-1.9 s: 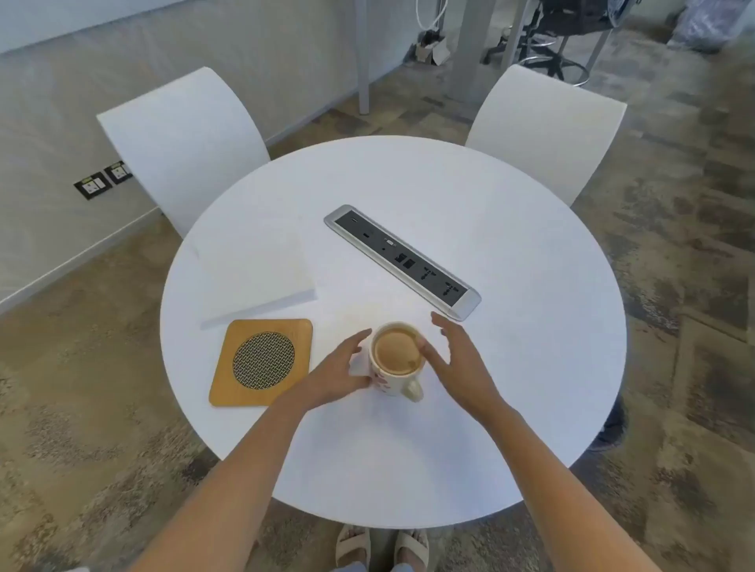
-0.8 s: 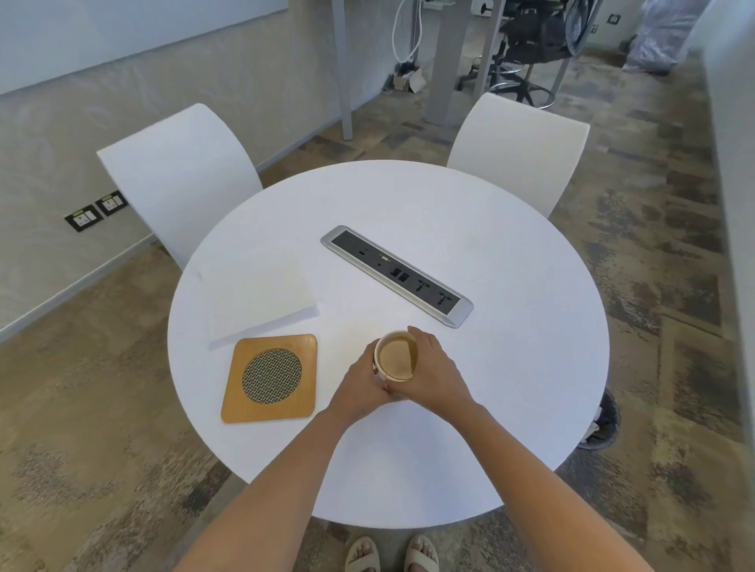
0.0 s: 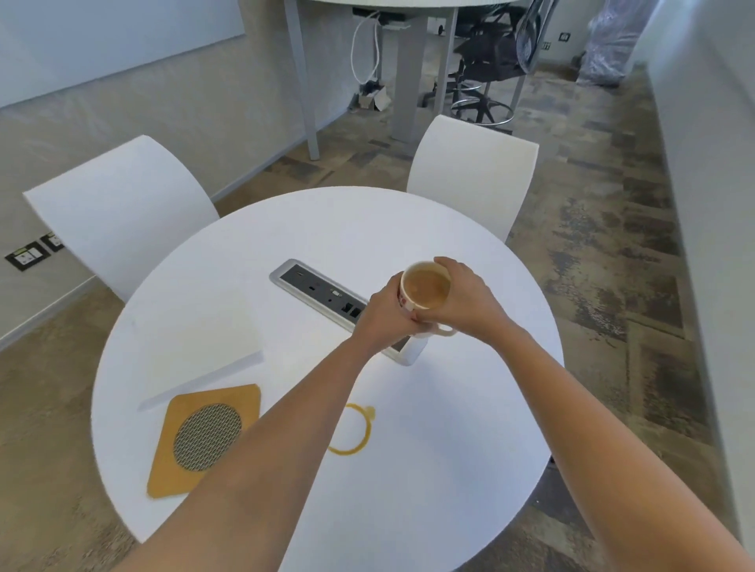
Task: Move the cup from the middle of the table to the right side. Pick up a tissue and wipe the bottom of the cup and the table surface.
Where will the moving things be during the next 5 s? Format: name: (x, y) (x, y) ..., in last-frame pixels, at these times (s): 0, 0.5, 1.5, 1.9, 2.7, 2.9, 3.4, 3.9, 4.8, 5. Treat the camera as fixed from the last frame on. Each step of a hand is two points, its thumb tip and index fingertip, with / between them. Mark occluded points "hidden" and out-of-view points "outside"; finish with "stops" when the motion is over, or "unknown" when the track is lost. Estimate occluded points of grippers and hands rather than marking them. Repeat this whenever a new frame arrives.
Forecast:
white mug with red hearts: (425, 295) (463, 267) (456, 273) stops
white paper tissue: (196, 346) (196, 346) (196, 346) (196, 346) (196, 346) (196, 346) (199, 333) (215, 319) (325, 315) (336, 308)
left hand: (436, 325)/(419, 280) (476, 287)/(457, 253) (473, 291)/(453, 258) (462, 295)/(451, 260) (302, 283)/(308, 271) (223, 312)/(225, 300) (168, 355)/(133, 346) (181, 328)/(181, 332) (288, 271)/(300, 272) (320, 255)/(333, 250)
right hand: (409, 312)/(433, 260) (456, 276)/(468, 237) (450, 282)/(460, 247) (450, 284)/(462, 247) (345, 245)/(347, 245) (275, 290)/(284, 280) (237, 345)/(258, 321) (257, 333)/(253, 320) (309, 279)/(316, 266) (328, 288)/(328, 276)

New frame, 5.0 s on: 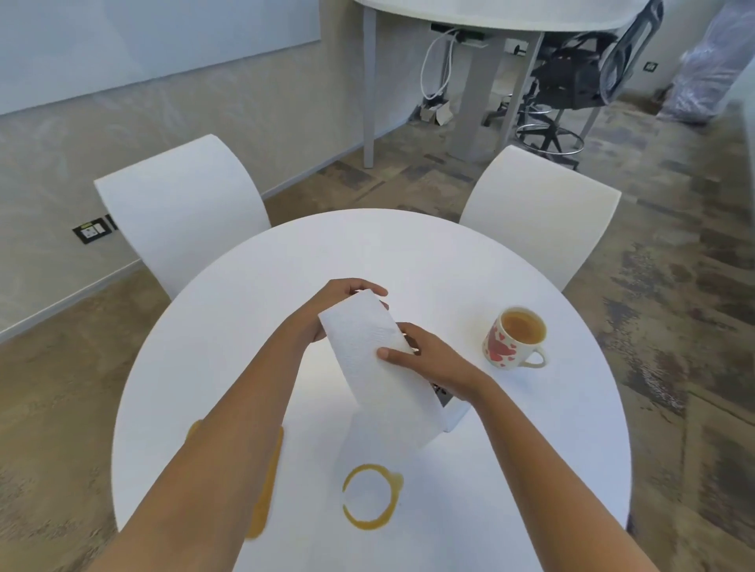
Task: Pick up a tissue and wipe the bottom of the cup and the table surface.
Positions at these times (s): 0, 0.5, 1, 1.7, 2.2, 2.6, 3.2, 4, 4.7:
white mug with red hearts: (513, 339) (513, 339) (513, 339) (515, 336) (514, 336) (521, 328) (570, 301) (584, 303) (577, 290)
white paper tissue: (380, 368) (509, 340) (607, 337) (580, 362) (578, 374) (585, 383) (545, 385) (516, 378) (540, 384)
left hand: (371, 301)/(385, 298) (440, 303)/(448, 302) (522, 353)/(505, 302) (537, 356)/(513, 309) (538, 363)/(513, 310) (550, 348)/(525, 302) (607, 324)/(575, 268) (623, 331)/(592, 267) (619, 312)/(580, 252)
right hand: (376, 349)/(378, 331) (527, 327)/(523, 301) (613, 331)/(616, 327) (593, 350)/(594, 344) (596, 370)/(583, 349) (593, 357)/(590, 357) (546, 358)/(540, 346) (539, 322)/(526, 318) (562, 332)/(542, 321)

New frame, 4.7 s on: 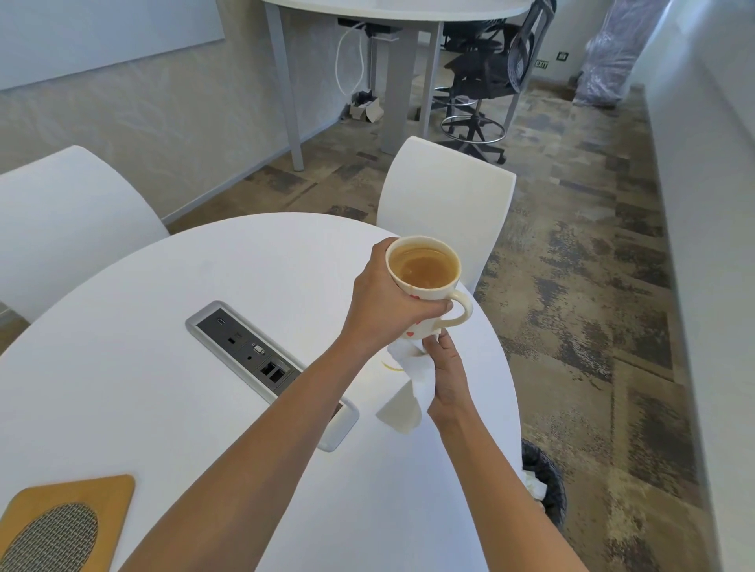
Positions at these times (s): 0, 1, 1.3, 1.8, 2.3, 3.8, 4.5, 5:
white mug with red hearts: (422, 283) (420, 285) (411, 281) (405, 280) (412, 285) (360, 283) stops
white paper tissue: (408, 387) (379, 382) (396, 391) (423, 385) (390, 377) (422, 345) (423, 346) (388, 339)
left hand: (453, 304)/(413, 242) (451, 309)/(410, 242) (441, 302)/(400, 237) (437, 302)/(396, 235) (441, 311)/(403, 243) (386, 301)/(351, 254) stops
right hand: (420, 329)/(410, 318) (385, 306)/(376, 303) (389, 344)/(374, 338) (419, 326)/(399, 325) (390, 314)/(386, 308) (426, 354)/(426, 328) (437, 359)/(428, 332) (389, 361)/(373, 336)

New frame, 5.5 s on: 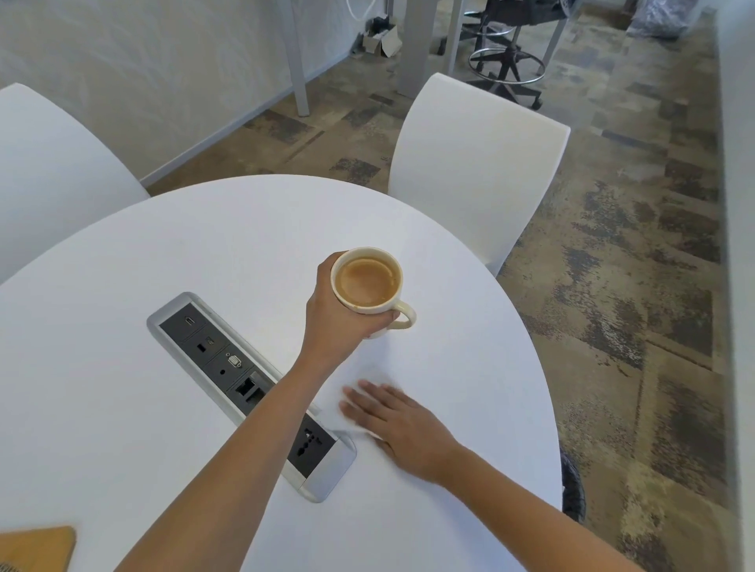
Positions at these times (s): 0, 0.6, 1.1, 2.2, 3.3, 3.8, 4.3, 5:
white mug with red hearts: (367, 289) (390, 313) (397, 326) (395, 333) stops
white paper tissue: (360, 413) (533, 317) (520, 317) (371, 471) (199, 557) (216, 569) outside outside
left hand: (400, 316)/(359, 257) (420, 338)/(383, 285) (426, 354)/(389, 299) (170, 500)/(166, 460) outside outside stops
right hand: (369, 426)/(344, 400) (535, 331)/(541, 322) (529, 316)/(518, 304) (384, 471)/(369, 447) outside/(217, 523) outside/(233, 537) outside outside

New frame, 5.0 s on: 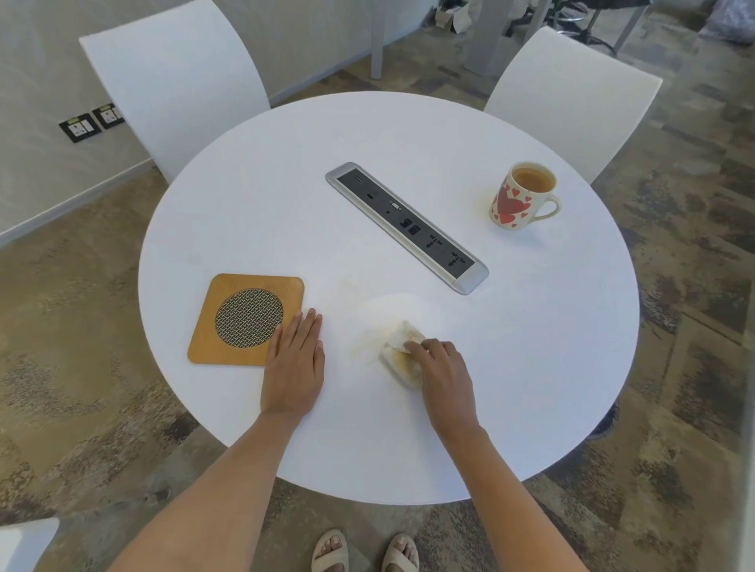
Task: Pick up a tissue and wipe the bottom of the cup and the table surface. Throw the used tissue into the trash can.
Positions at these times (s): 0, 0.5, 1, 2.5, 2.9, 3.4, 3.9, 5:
white paper tissue: (403, 353) (421, 320) (333, 347) (403, 315) (354, 296) (383, 275) (508, 337) (438, 330)
left hand: (317, 343)/(316, 317) (316, 343)/(316, 316) (314, 337)/(310, 311) (317, 337)/(311, 312) (319, 338)/(309, 310) (319, 337)/(309, 309) (319, 340)/(309, 311) (414, 325)/(426, 333)
right hand: (430, 381)/(412, 352) (431, 336)/(427, 311) (342, 384)/(320, 361) (416, 335)/(398, 307) (367, 316)/(344, 296) (387, 296)/(372, 268) (506, 362)/(504, 326) (453, 332)/(438, 316)

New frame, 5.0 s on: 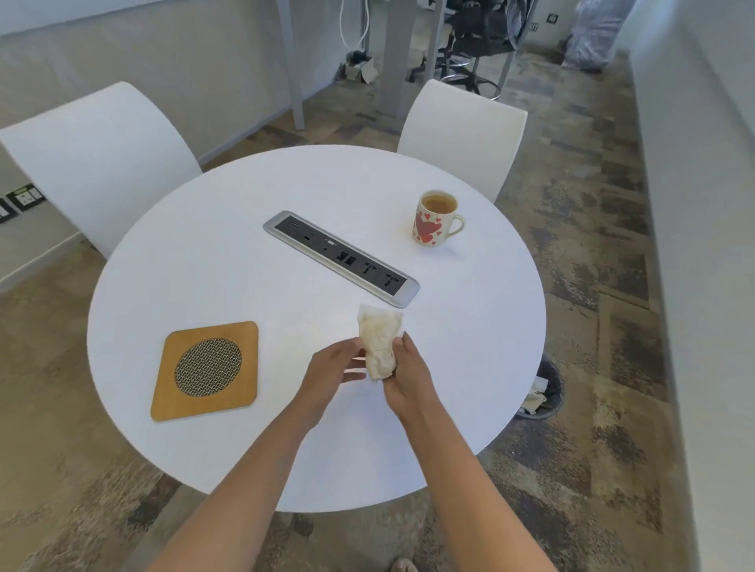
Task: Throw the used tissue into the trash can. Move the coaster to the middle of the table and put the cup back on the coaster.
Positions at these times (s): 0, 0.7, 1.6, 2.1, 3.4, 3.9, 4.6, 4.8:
white paper tissue: (379, 340) (471, 304) (578, 315) (567, 329) hidden hidden hidden hidden
square wooden coaster with patterned circle: (208, 368) (208, 368) hidden hidden (212, 365) (240, 343) (356, 338) (357, 341)
left hand: (358, 340)/(371, 346) (457, 309)/(464, 300) (501, 276)/(508, 272) (481, 280)/(489, 274) (163, 359)/(152, 358) (186, 332)/(196, 335) (311, 322)/(318, 327) (313, 325)/(322, 333)
right hand: (392, 340)/(377, 328) (483, 299)/(471, 298) (603, 321)/(584, 310) (590, 281)/(589, 288) (248, 357)/(255, 347) (277, 332)/(286, 318) (388, 328)/(393, 321) (390, 330)/(394, 323)

